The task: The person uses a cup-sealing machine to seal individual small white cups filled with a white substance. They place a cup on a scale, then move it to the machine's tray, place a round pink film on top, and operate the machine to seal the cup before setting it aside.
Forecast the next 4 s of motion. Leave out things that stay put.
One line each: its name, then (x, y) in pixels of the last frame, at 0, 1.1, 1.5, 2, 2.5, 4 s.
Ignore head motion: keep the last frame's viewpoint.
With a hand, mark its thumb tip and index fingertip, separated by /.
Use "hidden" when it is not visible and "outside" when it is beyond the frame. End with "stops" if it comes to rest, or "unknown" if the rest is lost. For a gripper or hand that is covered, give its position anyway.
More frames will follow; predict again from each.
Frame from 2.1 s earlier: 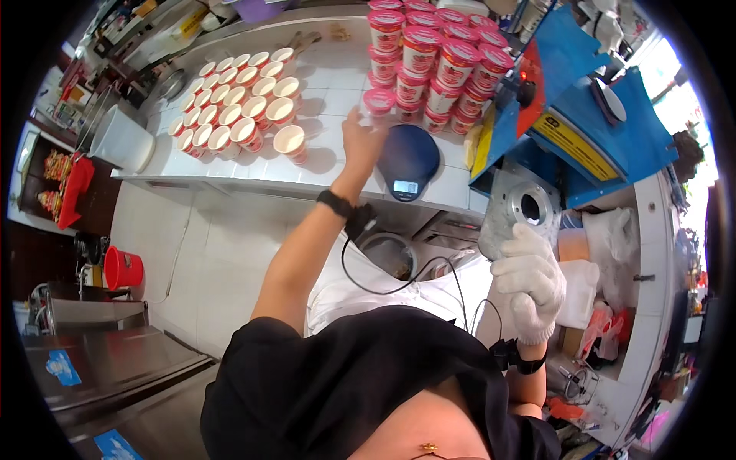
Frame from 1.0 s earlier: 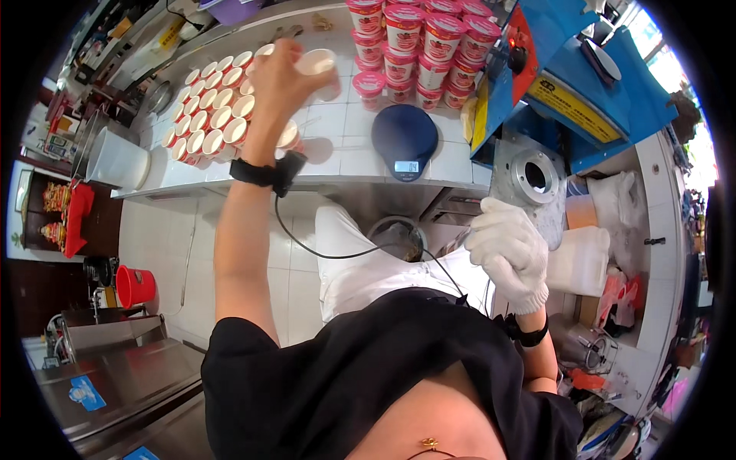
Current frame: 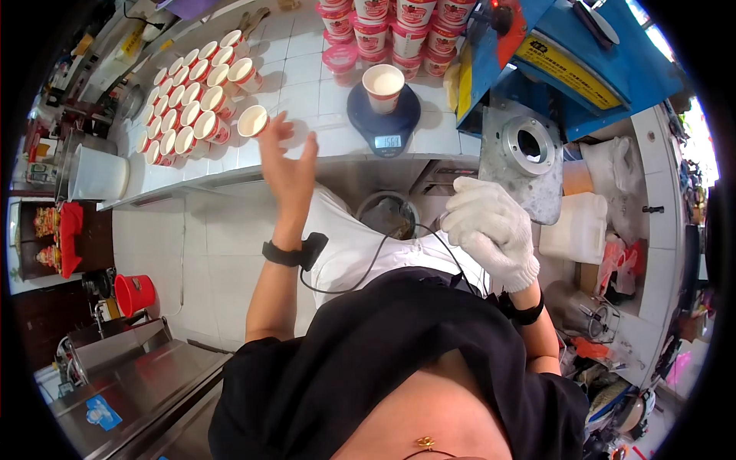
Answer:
red and white paper cup: (255, 123) (307, 118) (342, 111) (334, 100) (332, 106) (347, 107)
small metal spoon: hidden (339, 110) (374, 105) (396, 64) (383, 62) (380, 95)
left hand: (315, 136)/(283, 113) (329, 127)/(292, 107) (361, 122)/(326, 95) (356, 111)/(321, 88) (353, 117)/(319, 96) (371, 118)/(336, 90)
right hand: (458, 238)/(458, 230) (349, 103)/(349, 93) (413, 89)/(394, 91) (435, 67)/(423, 62) (399, 84)/(399, 73) (415, 80)/(400, 82)

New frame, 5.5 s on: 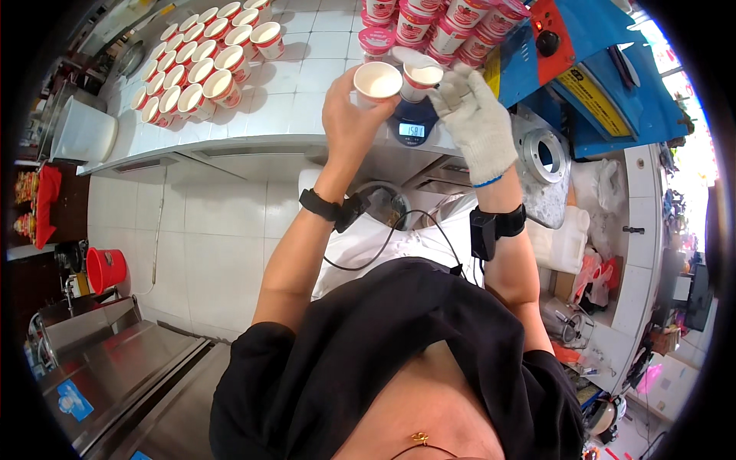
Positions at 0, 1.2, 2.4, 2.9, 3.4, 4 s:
red and white paper cup: (421, 79) (421, 79) (563, 133) (545, 152) stops
red and white paper cup: (376, 85) (275, 86) (293, 82) stops
small metal spoon: (430, 78) hidden (573, 225) (570, 231) (567, 226) (559, 225)
left hand: (395, 100)/(365, 71) (295, 89)/(262, 80) (553, 151)/(575, 106) (530, 161)/(567, 145) (615, 65)/(620, 58) (621, 66)/(620, 60)
right hand: (475, 77)/(456, 70) (463, 116)/(438, 109) (600, 231)/(591, 210) (597, 238)/(586, 217) (593, 231)/(585, 212) (585, 226)/(577, 209)

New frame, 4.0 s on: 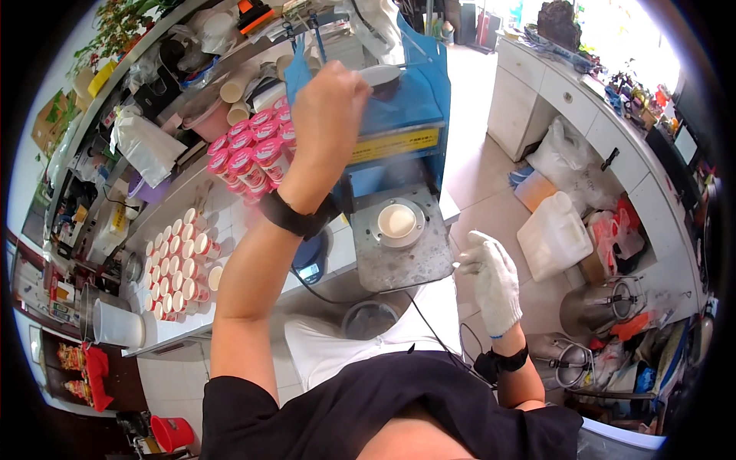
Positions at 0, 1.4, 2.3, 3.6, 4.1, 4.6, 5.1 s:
round pink sealing film: (377, 76) (394, 222) (394, 220) (388, 186) hidden hidden hidden
sliding metal tray with cup holder: (400, 240) (400, 240) (400, 240) (393, 207) (387, 186) hidden hidden
left hand: (364, 89)/(359, 86) (396, 262)/(394, 234) (398, 263)/(395, 234) (385, 254)/(324, 197) (376, 212)/(311, 172) (431, 129)/(413, 76) (463, 47)/(455, 55)
right hand: (487, 244)/(471, 235) (415, 217)/(423, 205) (409, 230)/(413, 213) (424, 241)/(457, 189) (415, 198)/(433, 177) (506, 18)/(492, 8) outside

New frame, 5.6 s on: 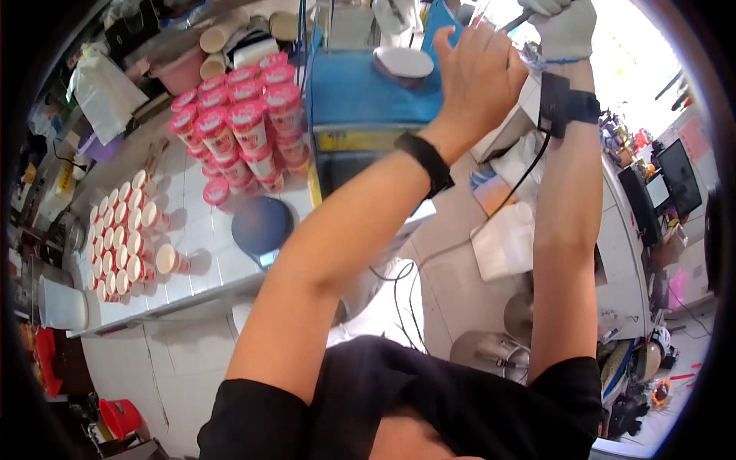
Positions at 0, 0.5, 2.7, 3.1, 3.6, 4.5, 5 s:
red and white paper cup: (371, 191) (371, 191) (371, 191) (371, 191) (371, 191) (376, 223) (376, 224)
round pink sealing film: (371, 188) (371, 188) (371, 188) (371, 188) (371, 188) (377, 220) (377, 220)
sliding metal tray with cup holder: hidden hidden (366, 178) (364, 177) (365, 234) (376, 251) (376, 251)
left hand: (513, 54)/(506, 56) (510, 52)/(505, 52) (341, 191)/(352, 194) (343, 195)/(355, 194) (343, 256)/(365, 261) (340, 226)/(369, 229) (347, 232)/(362, 238)
right hand: outside/(567, 4) outside (546, 3)/outside (525, 5)/outside (515, 132)/(521, 100) (368, 208)/(378, 167) (390, 215)/(386, 182)

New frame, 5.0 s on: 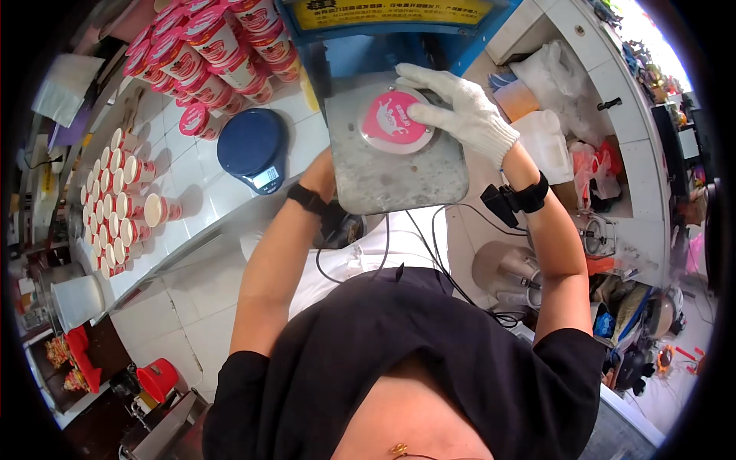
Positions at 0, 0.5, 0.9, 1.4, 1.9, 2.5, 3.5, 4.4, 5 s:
red and white paper cup: (397, 121) (391, 113) (406, 108) (257, 164) (281, 232) hidden (182, 104) (173, 111) (173, 111)
red and white paper cup: (132, 233) (132, 233) (132, 233) (132, 233) (132, 233) (132, 233) (132, 233) (134, 223) (151, 178)
round pink sealing film: (397, 117) (392, 106) (407, 98) (261, 143) (283, 217) hidden (177, 98) (166, 104) (166, 104)
left hand: (361, 134)/(380, 140) (352, 108)/(386, 115) (317, 141)/(310, 112) (318, 176)/(235, 139) (333, 277)/(326, 198) (361, 304)/(377, 240) (207, 98)/(170, 115) (144, 214)/(119, 222) (173, 166)/(129, 151)
right hand: (414, 110)/(405, 71) (394, 139)/(416, 57) (381, 140)/(444, 25) (251, 199)/(304, 64) (270, 167)/(260, 97) (338, 385)/(328, 347) (406, 289)/(392, 275) (357, 290)/(344, 281) (358, 287)/(352, 281)

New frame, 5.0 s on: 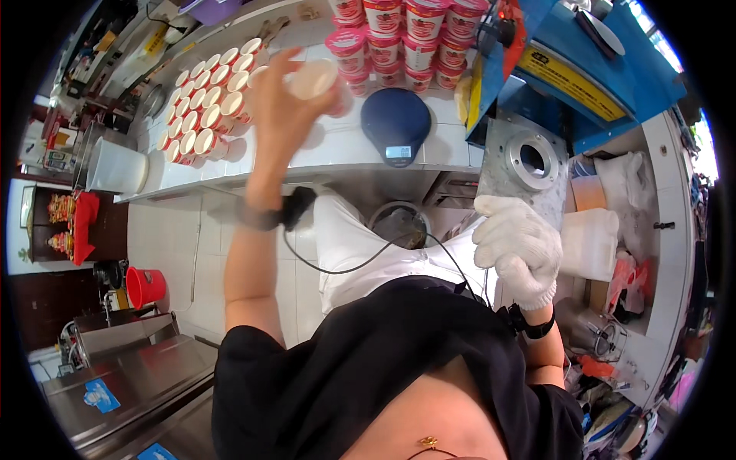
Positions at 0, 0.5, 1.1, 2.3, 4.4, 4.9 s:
red and white paper cup: (276, 125) (276, 125) (276, 125) (358, 123) (349, 107) (353, 108)
red and white paper cup: (317, 86) (394, 95) stops
small metal spoon: hidden hidden hidden (380, 122) (402, 100) (395, 90)
left hand: (338, 91)/(302, 52) (407, 108)/(381, 63) (289, 138)/(243, 135) (377, 138)/(344, 105) (367, 117)/(334, 93) (372, 118)/(337, 94)
right hand: (491, 262)/(485, 256) (518, 264)/(507, 266) (468, 269)/(469, 258) (410, 110)/(398, 110) (434, 84)/(424, 79) (414, 97)/(414, 86)

